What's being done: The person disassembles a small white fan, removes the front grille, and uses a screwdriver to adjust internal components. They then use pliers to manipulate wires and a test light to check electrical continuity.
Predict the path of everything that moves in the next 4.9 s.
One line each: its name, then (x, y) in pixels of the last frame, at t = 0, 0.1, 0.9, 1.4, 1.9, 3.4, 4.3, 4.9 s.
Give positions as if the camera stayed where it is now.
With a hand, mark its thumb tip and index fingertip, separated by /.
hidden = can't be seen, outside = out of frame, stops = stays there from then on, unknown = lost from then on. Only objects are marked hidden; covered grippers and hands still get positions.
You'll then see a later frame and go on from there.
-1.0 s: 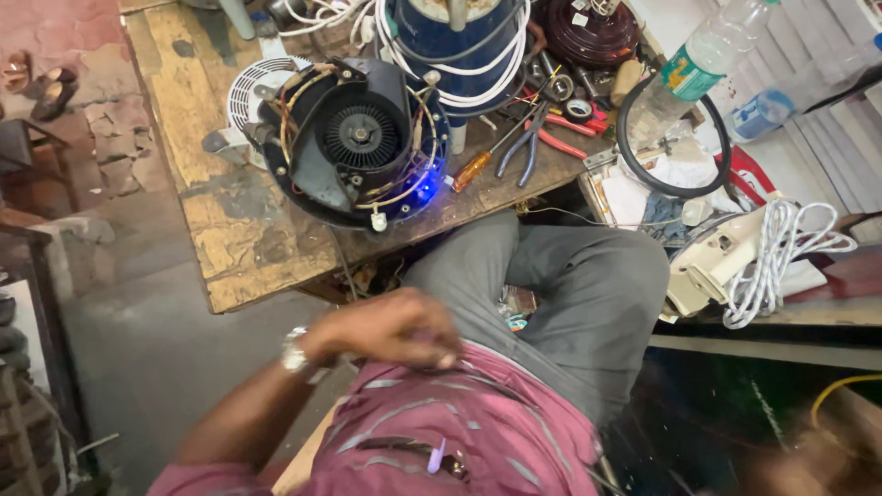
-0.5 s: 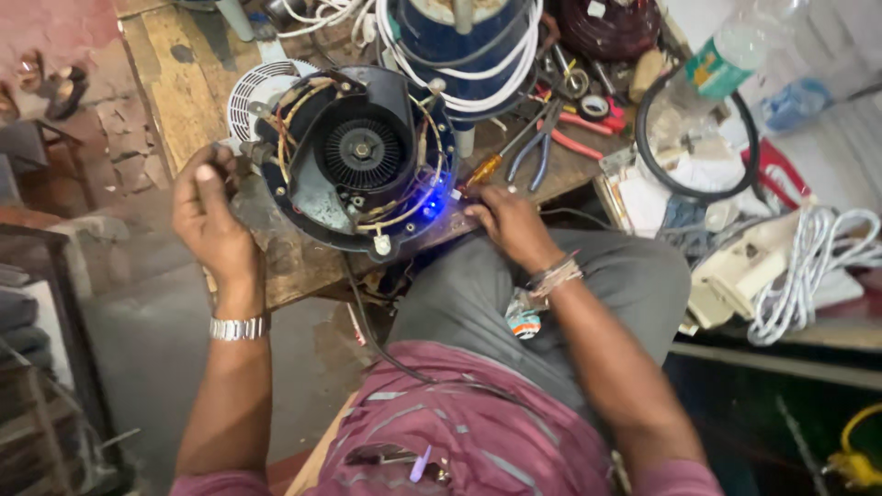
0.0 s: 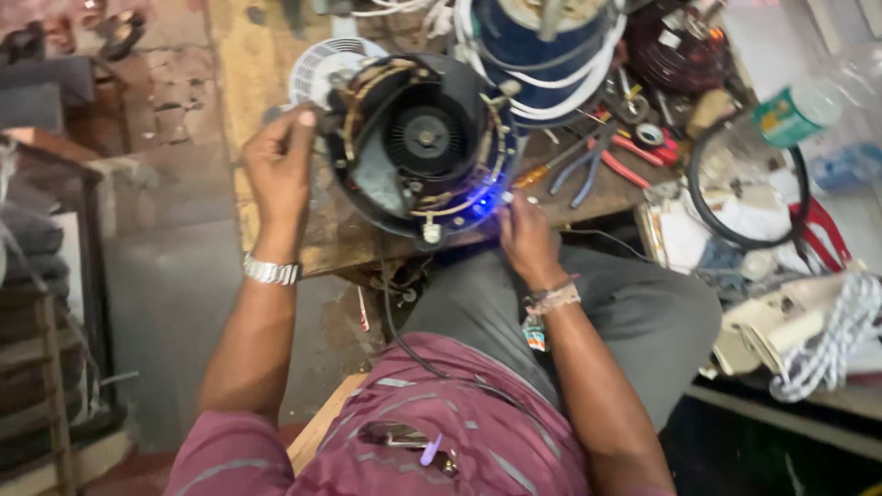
left hand: (312, 101)/(313, 90) (315, 107)/(313, 89) (338, 146)/(315, 85) stops
right hand: (493, 196)/(502, 179) (490, 199)/(503, 179) (510, 174)/(495, 198) (510, 176)/(499, 199) (509, 178)/(498, 192) (504, 191)/(506, 183) (511, 174)/(506, 169) (509, 179)/(489, 190)

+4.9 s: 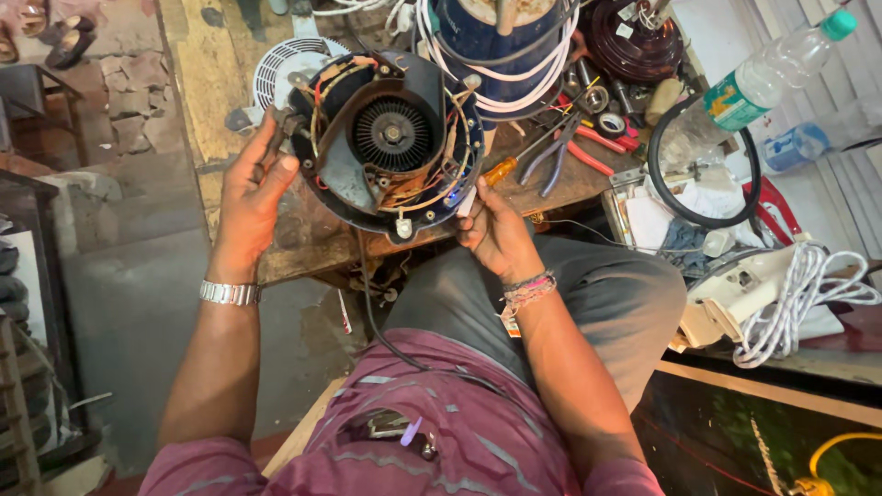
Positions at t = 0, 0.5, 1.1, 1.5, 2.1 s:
right hand: (479, 173)/(460, 184) (460, 198)/(477, 177) (486, 183)/(466, 202) (479, 184)/(474, 198) (473, 194)/(470, 203)

